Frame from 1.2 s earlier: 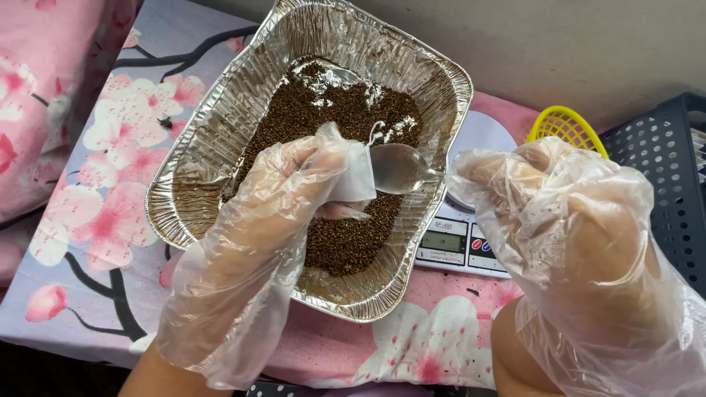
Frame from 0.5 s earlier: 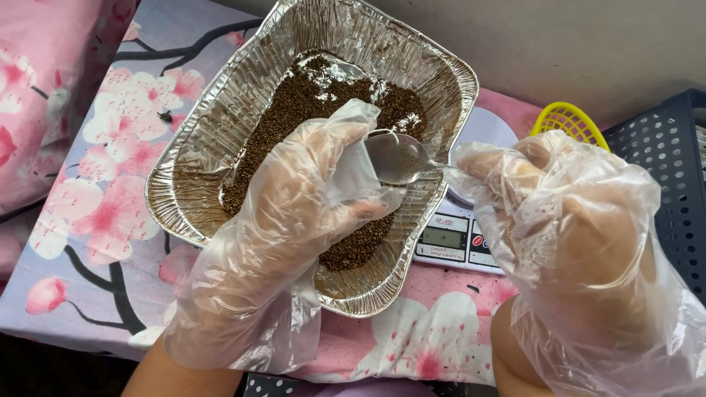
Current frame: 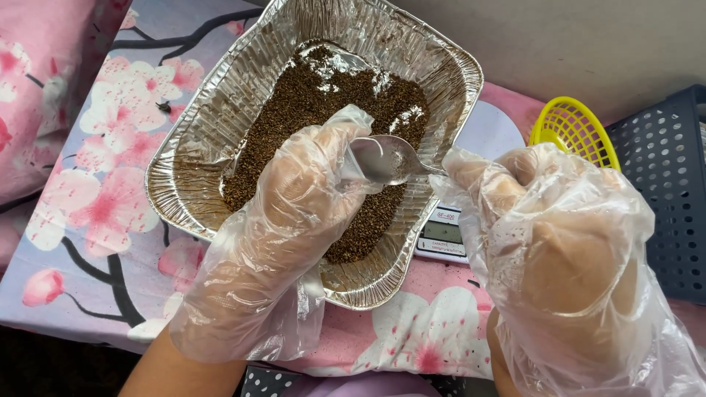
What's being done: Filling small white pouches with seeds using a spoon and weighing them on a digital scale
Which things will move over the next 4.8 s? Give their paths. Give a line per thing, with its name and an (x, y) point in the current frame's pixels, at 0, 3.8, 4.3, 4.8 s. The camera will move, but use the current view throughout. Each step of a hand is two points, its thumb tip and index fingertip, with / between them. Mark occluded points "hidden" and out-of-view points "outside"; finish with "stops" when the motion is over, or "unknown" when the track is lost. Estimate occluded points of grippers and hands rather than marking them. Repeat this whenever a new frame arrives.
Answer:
small white drawstring pouch: (355, 165) (330, 146) (320, 144) (321, 149)
left hand: (372, 169)/(367, 134) (372, 155)/(352, 140) (365, 150)/(346, 120) (366, 151)/(343, 110)

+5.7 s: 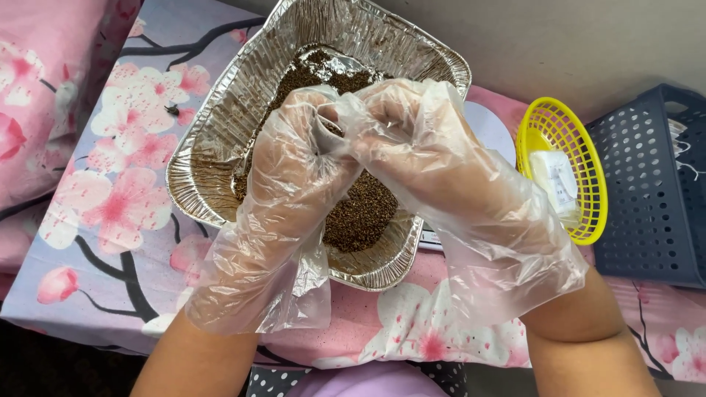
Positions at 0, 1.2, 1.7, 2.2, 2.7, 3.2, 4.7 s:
metal spoon: hidden hidden hidden (381, 149) (361, 154) (349, 156) (405, 105)
small white drawstring pouch: (329, 132) (345, 129) (336, 133) (338, 127) (317, 120) (317, 119) (346, 143)
left hand: (338, 127)/(330, 115) (333, 129)/(346, 114) (284, 125)/(351, 117) (374, 136)/(352, 114) (358, 134)/(338, 110) (358, 128)/(335, 109) (385, 155)/(345, 150)
right hand: (334, 137)/(347, 153) (372, 111)/(395, 111) (362, 118)/(369, 132) (385, 84)/(396, 118) (412, 150)/(404, 142) (392, 145)/(384, 148) (448, 73)/(443, 84)

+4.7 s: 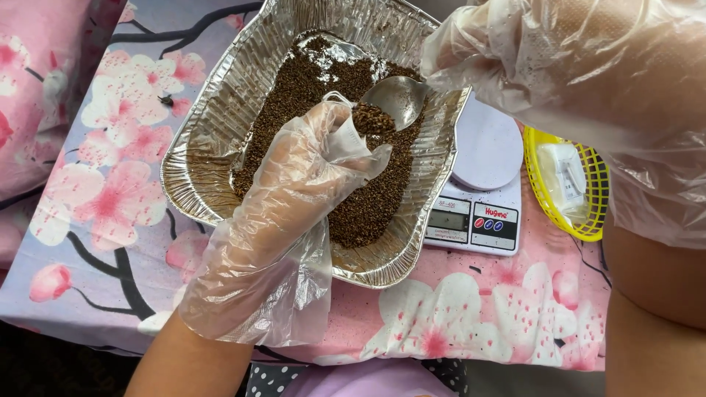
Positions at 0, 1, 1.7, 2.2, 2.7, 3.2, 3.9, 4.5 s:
metal spoon: (408, 97) (413, 103) (405, 128) (409, 96) (386, 82) (392, 61) (363, 153) (363, 153)
small white drawstring pouch: (346, 139) (307, 113) (308, 114) (331, 121) (332, 123) (321, 113) (321, 116) (339, 114)
left hand: (387, 151)/(345, 146) (350, 122)/(335, 111) (356, 120)/(329, 113) (372, 128)/(347, 103) (373, 136)/(334, 126) (372, 128)/(324, 133) (355, 108)/(315, 128) (377, 140)/(337, 104)
right hand: (454, 63)/(449, 75) (463, 65)/(448, 75) (463, 99)/(459, 107) (465, 68)/(455, 56) (422, 62)/(482, 41) (449, 34)/(494, 87) (376, 109)/(387, 105) (362, 102)/(376, 110)

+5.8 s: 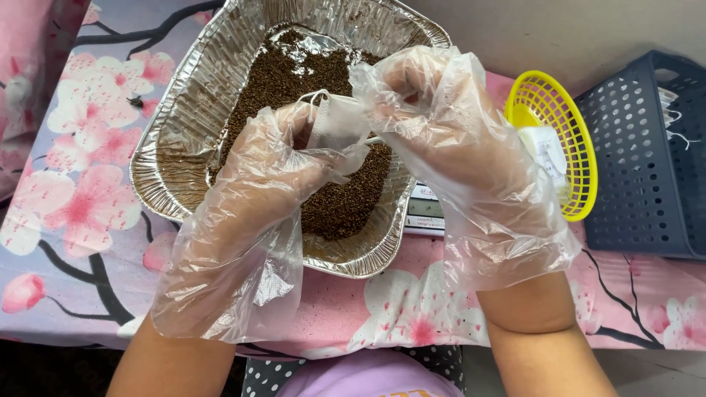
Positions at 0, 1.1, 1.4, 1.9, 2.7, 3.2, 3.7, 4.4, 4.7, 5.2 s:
metal spoon: (373, 140) (373, 140) (373, 140) (373, 140) (373, 140) (332, 153) (356, 137) (397, 119) (383, 117) (387, 115)
small white drawstring pouch: (338, 125) (344, 130) (326, 122) (309, 119) (310, 123) (284, 109) (292, 113) (328, 145) (329, 145) (275, 109)
left hand: (368, 158)/(358, 140) (352, 153)/(357, 160) (347, 168)/(340, 130) (340, 131)/(327, 98) (335, 131)/(334, 107) (318, 117)/(304, 90) (312, 124)/(312, 95) (336, 164)/(325, 169) (351, 163)/(323, 168) (310, 116)/(298, 110)
right hand: (366, 104)/(370, 100) (364, 104)/(375, 109) (351, 110)/(373, 125) (321, 113)/(361, 146) (374, 65)/(407, 105) (359, 140)/(367, 146) (432, 114)/(422, 111) (446, 134)/(455, 147) (420, 105)/(455, 144) (455, 109)/(447, 110)

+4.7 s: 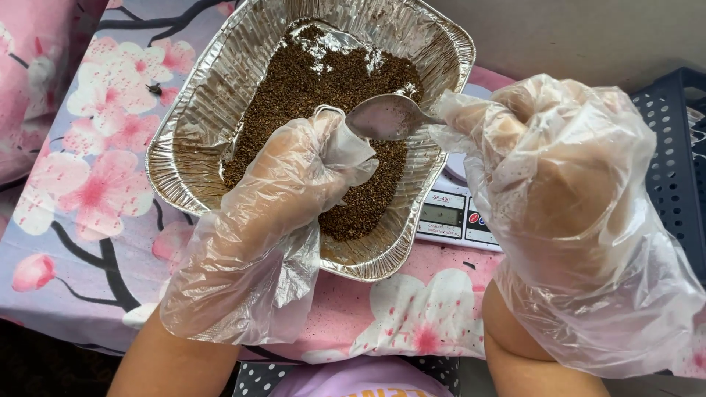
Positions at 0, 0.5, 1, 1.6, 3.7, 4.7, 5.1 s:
metal spoon: (406, 118) (404, 116) (380, 133) (410, 127) hidden hidden hidden
small white drawstring pouch: (346, 143) (294, 104) (320, 122) (343, 144) (360, 131) (368, 140) (368, 138)
left hand: (368, 163)/(339, 166) (331, 113)/(319, 106) (347, 130)/(341, 126) (362, 161)/(361, 165) (374, 149)/(343, 158) (375, 171)/(354, 160) (370, 183)/(360, 166)
right hand: (442, 108)/(476, 150) (473, 114)/(464, 115) (420, 130)/(431, 134) (467, 130)/(491, 143) (385, 110)/(395, 121) (386, 118)/(404, 126) (384, 125)/(389, 126)

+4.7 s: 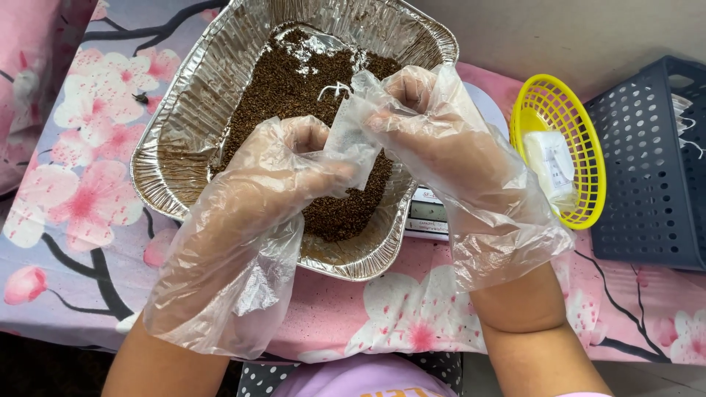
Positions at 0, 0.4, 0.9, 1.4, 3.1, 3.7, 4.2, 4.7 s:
small white drawstring pouch: (353, 139) (351, 137) (410, 139) outside hidden outside stops
left hand: (364, 169)/(342, 160) (358, 182)/(348, 166) (358, 160)/(345, 172) (353, 151)/(346, 132) (372, 146)/(370, 124) (566, 188)/(572, 156) (523, 123)/(509, 120) (551, 130)/(533, 141)
right hand: (371, 116)/(389, 124) (368, 123)/(374, 124) (428, 108)/(452, 147) outside (692, 112)/outside (606, 123)/(598, 132) (596, 160)/(585, 160) (607, 158)/(585, 159)

